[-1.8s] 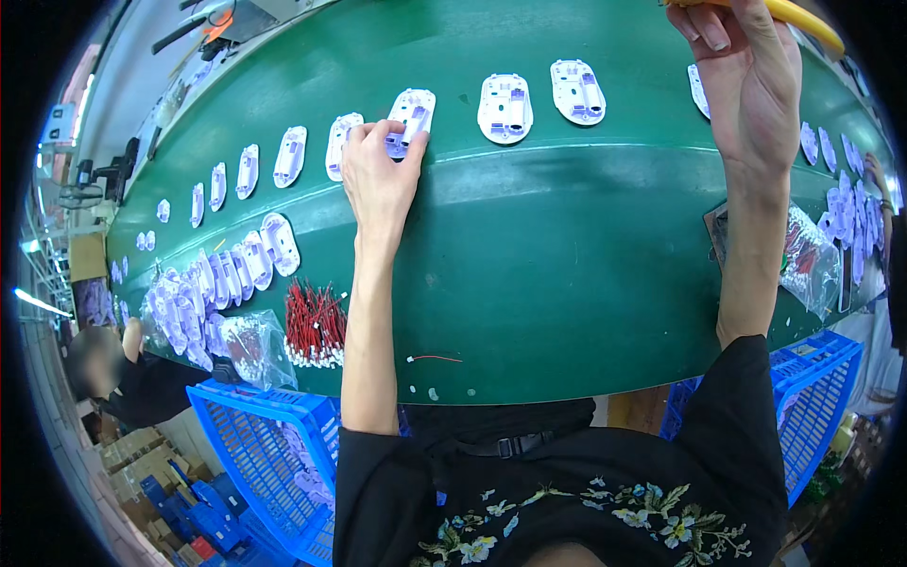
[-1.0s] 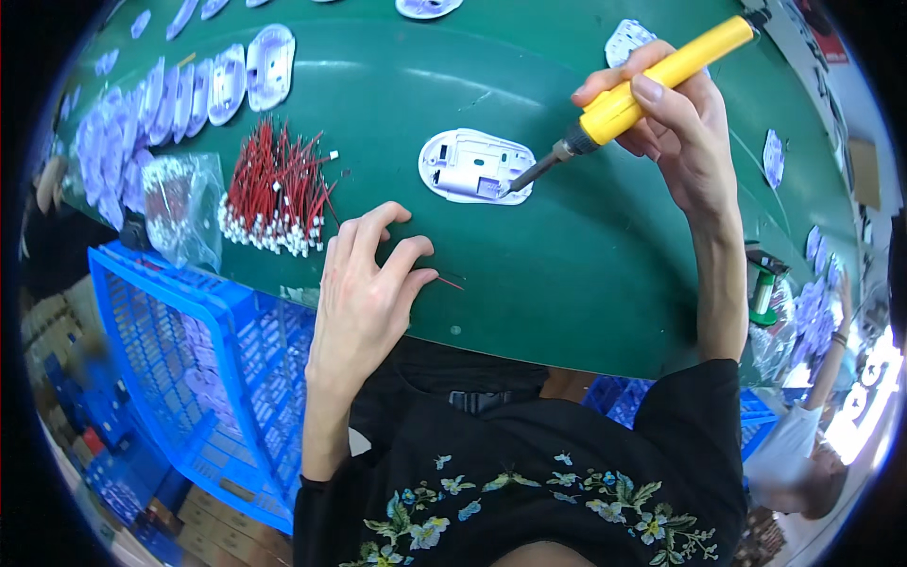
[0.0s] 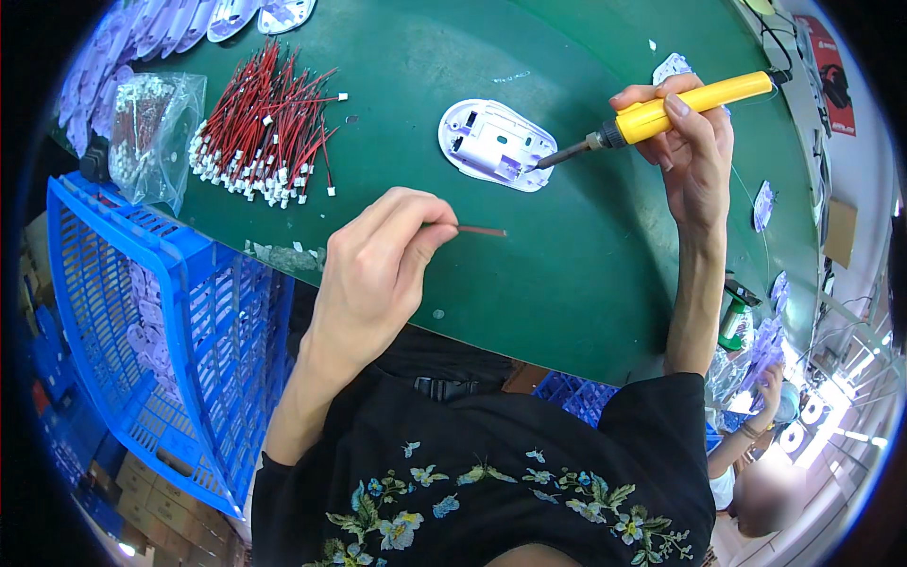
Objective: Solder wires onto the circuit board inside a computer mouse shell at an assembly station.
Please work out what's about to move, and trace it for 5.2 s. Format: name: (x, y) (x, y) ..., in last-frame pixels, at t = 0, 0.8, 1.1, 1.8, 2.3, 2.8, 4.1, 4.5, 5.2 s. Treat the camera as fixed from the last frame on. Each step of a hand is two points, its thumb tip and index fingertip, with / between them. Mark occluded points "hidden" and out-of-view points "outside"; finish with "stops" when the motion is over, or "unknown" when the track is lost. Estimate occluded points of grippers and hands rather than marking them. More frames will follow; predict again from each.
yellow soldering iron: (660, 115) (673, 121) (692, 130) (666, 121) (659, 118) (655, 121) (657, 122) (672, 121) (701, 126)
red and black wire with white connector: (471, 230) (505, 194) (509, 193) (513, 194) (513, 194) (514, 195) (513, 194) (515, 195) (525, 234)
left hand: (444, 230)/(447, 218) (480, 209)/(479, 192) (482, 207)/(484, 192) (476, 203)/(480, 192) (479, 203)/(480, 189) (478, 203)/(482, 189) (480, 204)/(483, 191) (482, 204)/(485, 191) (483, 238)/(503, 217)
right hand: (669, 95)/(655, 91) (674, 101)/(666, 94) (704, 116)/(693, 95) (657, 96)/(661, 96) (650, 94)/(650, 94) (661, 89)/(655, 93) (664, 89)/(656, 94) (682, 91)/(672, 94) (724, 107)/(706, 95)

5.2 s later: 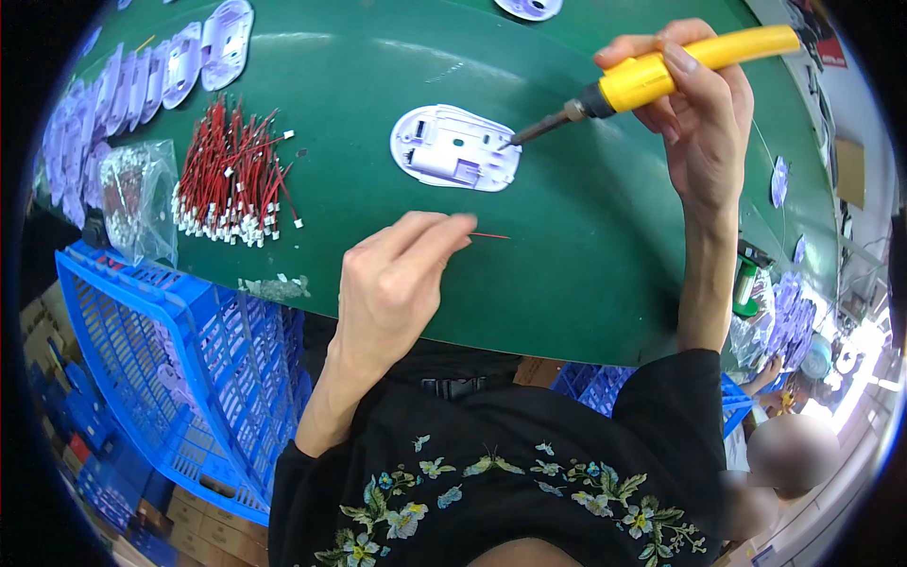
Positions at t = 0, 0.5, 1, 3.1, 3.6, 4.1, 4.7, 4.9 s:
yellow soldering iron: (652, 77) (556, 7) (547, 19) hidden (540, 25) (546, 20) (577, 8) (578, 8)
lavender mouse shell: (455, 147) (437, 160) stops
red and black wire with white connector: (479, 232) (408, 173) (389, 157) stops
left hand: (448, 240)/(461, 216) (403, 189)/(396, 174) (386, 163)/(380, 160) (389, 167)/(383, 170) stops
right hand: (674, 48)/(651, 39) outside outside unknown

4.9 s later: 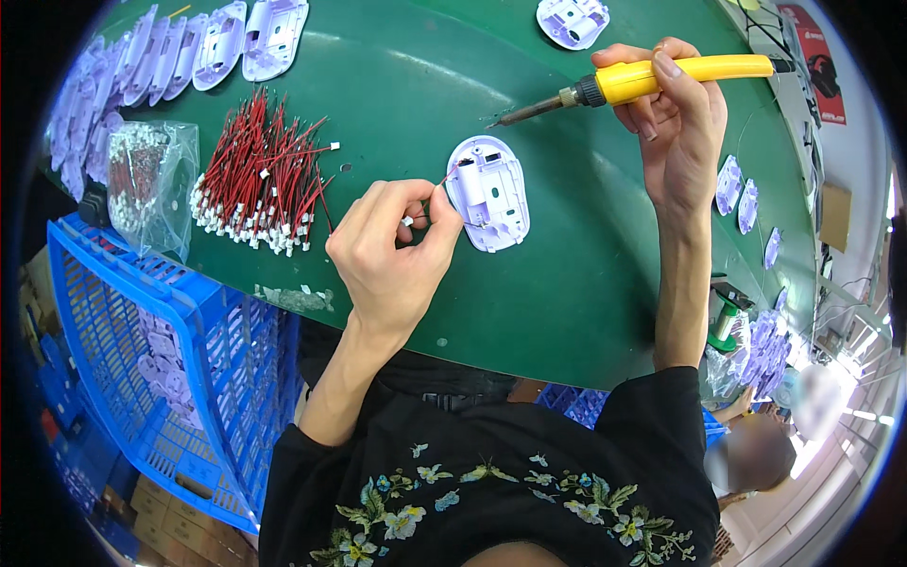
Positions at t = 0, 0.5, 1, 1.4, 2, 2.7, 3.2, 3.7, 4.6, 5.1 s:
yellow soldering iron: (638, 79) (706, 88) (750, 131) (682, 248) (596, 226) (328, 148) (235, 116) (264, 125) (170, 130) (220, 118)
lavender mouse shell: (488, 193) (452, 209) (125, 377) hidden hidden hidden hidden hidden hidden hidden
red and black wire with white connector: (442, 183) (406, 222) hidden hidden hidden hidden hidden hidden hidden hidden
silver solder wire strand: hidden hidden (819, 295) (819, 295) (819, 295) (727, 283) (680, 233) (707, 269) (770, 277) (770, 277)
left hand: (433, 189)/(428, 192) (387, 236)/(389, 220) (102, 380)/(96, 381) (519, 325)/(525, 261) (532, 221)/(561, 96) (238, 180)/(269, 75) (152, 136)/(198, 55) (163, 148)/(219, 49) (116, 153)/(161, 61) (115, 153)/(174, 50)
right hand: (664, 57)/(649, 48) (678, 74)/(687, 58) (689, 108)/(717, 89) (623, 250)/(643, 209) (572, 260)/(612, 161) (722, 301)/(706, 272) (779, 309)/(766, 292) (825, 348)/(806, 343) (699, 313)/(743, 288) (715, 317)/(743, 308)

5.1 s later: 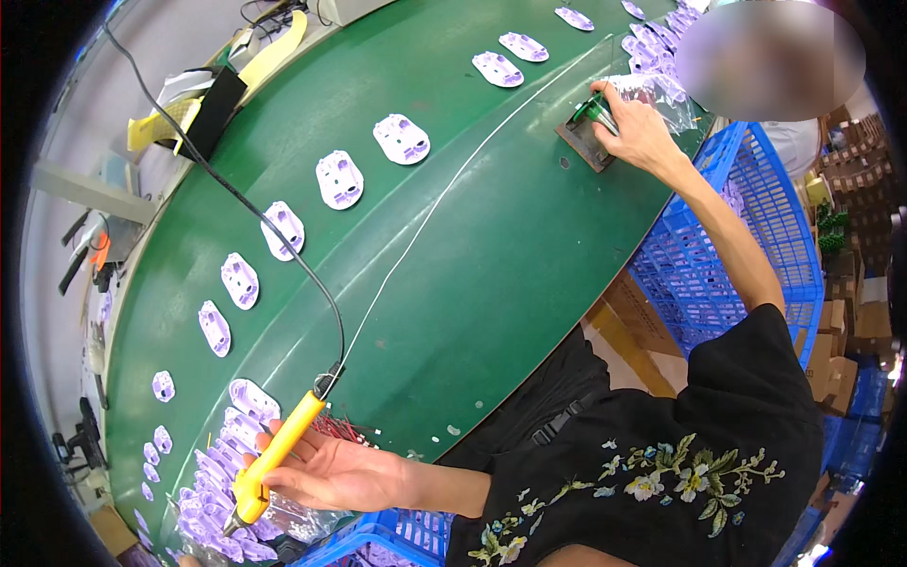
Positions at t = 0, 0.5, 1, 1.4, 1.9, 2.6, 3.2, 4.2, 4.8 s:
yellow soldering iron: (278, 451) (277, 452) (277, 437) (274, 429) (297, 416) (349, 369) hidden (299, 157) (366, 221)
left hand: (261, 486)/(242, 453) (261, 486)/(240, 459) (257, 472)/(236, 443) (257, 466)/(243, 431) (279, 444)/(262, 412) (311, 434)/(293, 360) (408, 194)/(384, 190) (342, 405)/(325, 401) (302, 421)/(296, 421)
right hand: (596, 123)/(594, 87) (599, 134)/(625, 71) (549, 282)/(550, 180) (594, 329)/(571, 314) (585, 317)/(578, 308) (355, 409)/(273, 350) outside (311, 124)/(289, 132) (357, 223)/(352, 216)

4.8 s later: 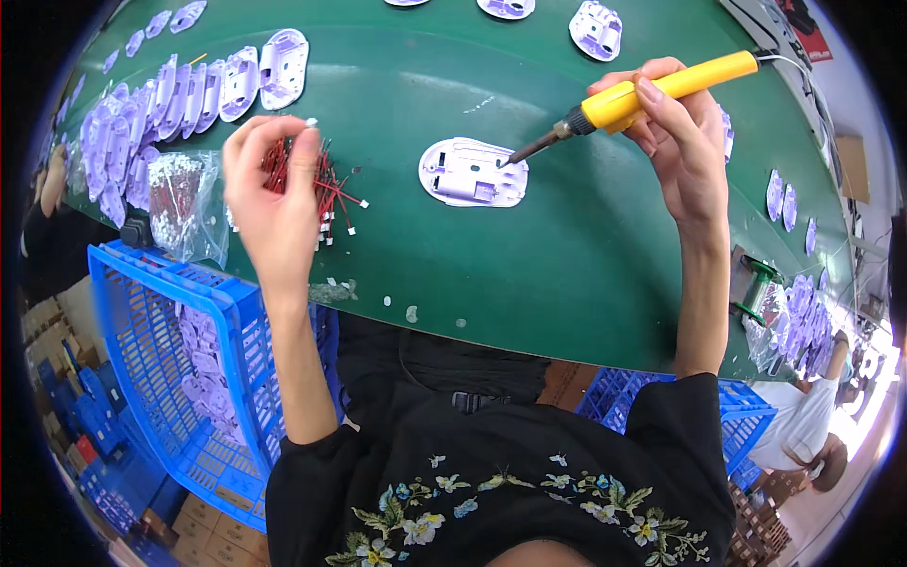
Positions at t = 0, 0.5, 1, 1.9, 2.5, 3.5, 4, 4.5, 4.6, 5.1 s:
yellow soldering iron: (638, 96) (620, 110) (620, 113) (619, 115) (612, 118) (614, 120) (612, 121) (611, 121) (621, 120) (626, 105)
red and black wire with white connector: (303, 132) (462, 246) (455, 230) (464, 215) (463, 212) (463, 210) hidden hidden hidden (462, 208)
left hand: (303, 129)/(297, 124) (445, 254)/(442, 240) (444, 238)/(441, 236) (459, 226)/(450, 225) stops
right hand: (638, 88)/(630, 76) (628, 93)/(618, 91) (630, 94)/(620, 99) (624, 94)/(615, 94) (615, 99)/(610, 101) (620, 113)/(612, 97) (618, 113)/(610, 96) (625, 112)/(615, 95) (636, 108)/(624, 90) (642, 82)/(636, 35)

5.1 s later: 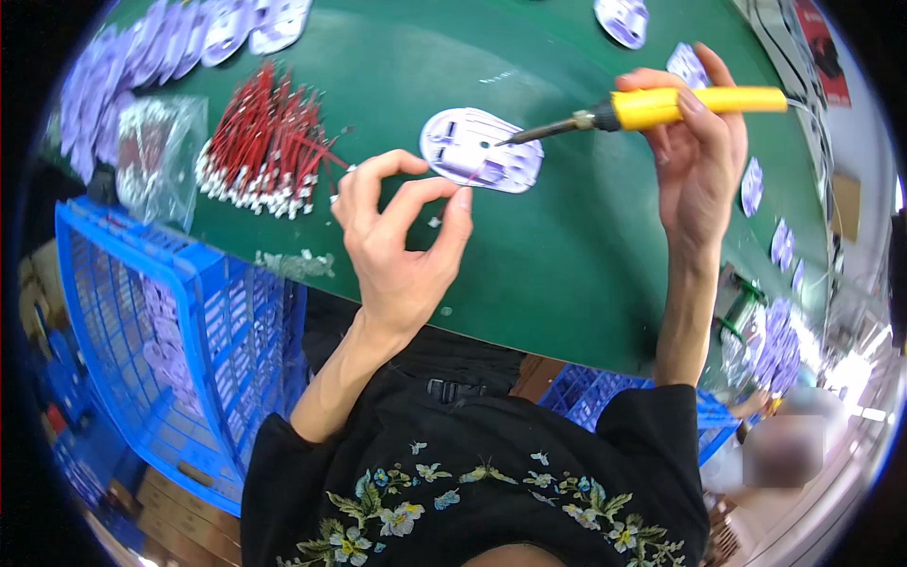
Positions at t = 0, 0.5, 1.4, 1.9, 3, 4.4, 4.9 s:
yellow soldering iron: (659, 108) (593, 65) (574, 72) (570, 74) (591, 72) (863, 168) (844, 155)
lavender mouse shell: (480, 150) (462, 165) (465, 166) (466, 167) (467, 170) hidden hidden
red and black wire with white connector: (462, 189) (417, 184) (420, 182) (419, 181) (421, 185) hidden hidden
lavender mouse shell: hidden hidden hidden hidden hidden (671, 13) (627, 18)
left hand: (455, 198)/(447, 190) (420, 195)/(405, 197) (419, 191)/(407, 197) (416, 190)/(408, 196) (421, 197)/(407, 202) (165, 211)/(143, 196) (594, 33)/(577, 13)
right hand: (685, 90)/(680, 40) (602, 36)/outside (582, 38)/(599, 1) (582, 43)/(595, 1) (603, 45)/outside unknown

